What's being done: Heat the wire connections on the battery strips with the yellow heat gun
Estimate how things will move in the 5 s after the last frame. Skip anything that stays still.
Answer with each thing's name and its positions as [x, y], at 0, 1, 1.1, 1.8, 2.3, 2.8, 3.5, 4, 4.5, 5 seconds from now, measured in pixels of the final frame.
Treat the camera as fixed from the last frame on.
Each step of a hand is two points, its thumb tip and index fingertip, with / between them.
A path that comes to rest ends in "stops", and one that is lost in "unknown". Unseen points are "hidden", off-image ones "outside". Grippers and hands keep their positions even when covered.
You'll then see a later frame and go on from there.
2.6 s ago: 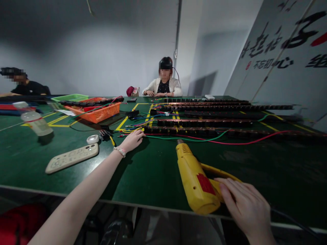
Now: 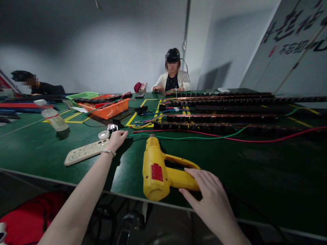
yellow heat gun: [157, 170] [172, 170] [166, 170] [129, 166] [126, 167] [158, 167] [188, 172] [175, 170] [141, 168] [127, 166]
right hand: [183, 185]/[186, 171] [200, 194]/[203, 177] [193, 191]/[196, 175] [154, 181]/[153, 167] [153, 182]/[152, 167] [187, 185]/[186, 167] [216, 191]/[221, 178] [198, 188]/[205, 175] [163, 184]/[168, 168] [148, 181]/[153, 167]

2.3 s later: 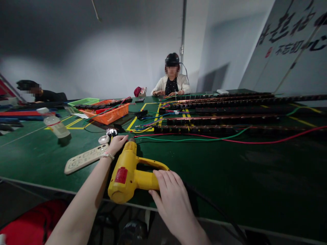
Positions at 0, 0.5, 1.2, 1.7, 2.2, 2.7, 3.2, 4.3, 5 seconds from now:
yellow heat gun: [127, 174] [159, 172] [190, 177] [176, 175] [142, 174] [128, 172] [148, 171] [189, 180] [147, 173]
right hand: [154, 189]/[153, 172] [189, 191]/[188, 172] [220, 197]/[224, 183] [201, 194]/[207, 180] [165, 190]/[169, 174] [150, 188]/[154, 172] [173, 190]/[176, 174] [211, 201]/[221, 184] [165, 188]/[171, 174]

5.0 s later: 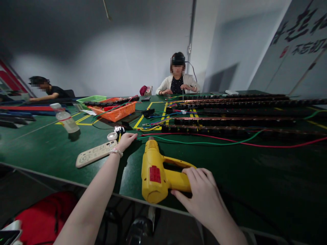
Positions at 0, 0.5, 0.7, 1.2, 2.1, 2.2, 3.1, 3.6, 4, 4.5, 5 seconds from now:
yellow heat gun: [156, 171] [137, 169] [136, 169] [147, 168] [197, 179] [198, 179] [155, 173] [137, 171] [137, 170] [162, 173] [190, 180]
right hand: [175, 188]/[181, 174] [153, 185]/[161, 171] [152, 186]/[156, 166] [166, 184]/[168, 168] [232, 193]/[230, 186] [231, 191]/[230, 187] [177, 178]/[180, 177] [153, 182]/[160, 176] [153, 187]/[162, 174] [184, 192]/[189, 177] [217, 199]/[221, 183]

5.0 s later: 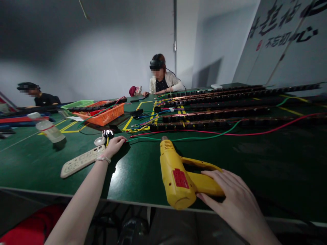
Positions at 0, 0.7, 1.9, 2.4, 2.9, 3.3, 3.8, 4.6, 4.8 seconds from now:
yellow heat gun: [177, 174] [169, 172] [124, 173] [125, 171] [125, 171] [127, 172] [154, 171] [180, 175] [172, 174]
right hand: [200, 189]/[204, 173] [189, 192]/[196, 177] [141, 199]/[136, 177] unknown

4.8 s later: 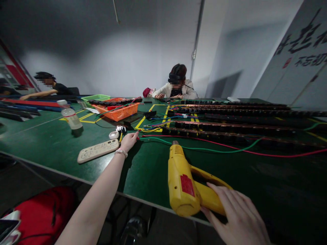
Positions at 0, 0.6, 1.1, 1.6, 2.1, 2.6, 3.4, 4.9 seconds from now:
yellow heat gun: [184, 180] [153, 171] [134, 169] [137, 171] [162, 173] [188, 179] [172, 174] [146, 169]
right hand: [205, 203]/[210, 186] [174, 189]/[174, 173] [153, 187]/[155, 171] [155, 189]/[157, 171] [184, 194]/[185, 176] [213, 204]/[215, 187] [192, 197]/[195, 180] [165, 188]/[165, 170]

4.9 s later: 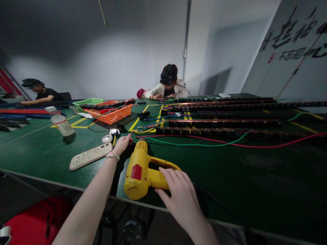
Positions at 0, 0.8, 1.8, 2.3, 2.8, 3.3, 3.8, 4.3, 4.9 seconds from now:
yellow heat gun: [139, 170] [176, 175] [141, 168] [124, 169] [128, 171] [150, 171] [172, 176] [167, 172] [143, 167]
right hand: [159, 188]/[159, 170] [201, 196]/[203, 181] [161, 186]/[162, 171] [142, 189]/[144, 171] [144, 191]/[148, 171] [172, 191]/[172, 173] [197, 197]/[198, 179] [190, 195]/[195, 177] [163, 190]/[167, 170]

